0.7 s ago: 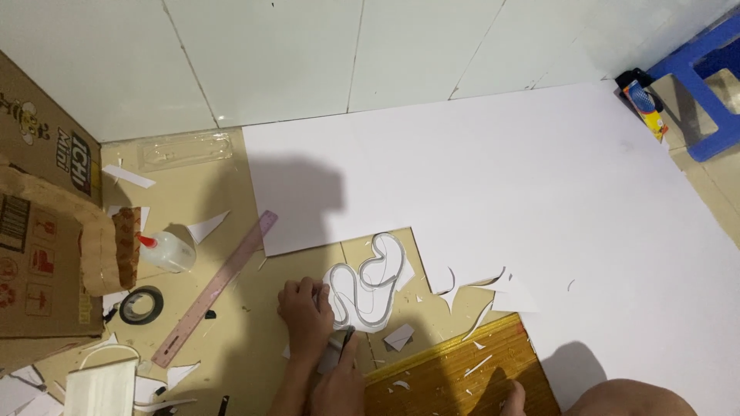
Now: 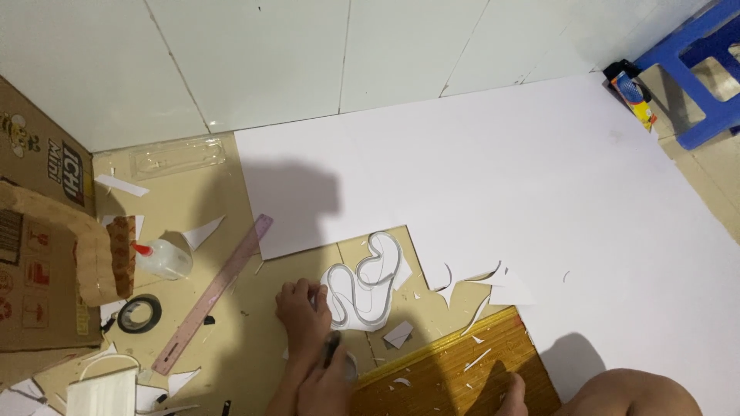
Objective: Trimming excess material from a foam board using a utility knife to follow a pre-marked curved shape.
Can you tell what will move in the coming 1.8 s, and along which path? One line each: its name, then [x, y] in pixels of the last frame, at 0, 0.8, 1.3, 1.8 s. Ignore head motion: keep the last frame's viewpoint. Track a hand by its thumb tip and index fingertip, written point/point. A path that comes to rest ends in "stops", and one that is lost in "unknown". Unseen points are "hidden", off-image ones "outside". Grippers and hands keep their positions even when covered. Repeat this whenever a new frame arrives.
yellow utility knife: [332, 346] [374, 283] [352, 272] [353, 271]
right hand: [324, 366]/[340, 342] [383, 290]/[386, 281] [375, 275]/[370, 272] [374, 273]/[369, 264]

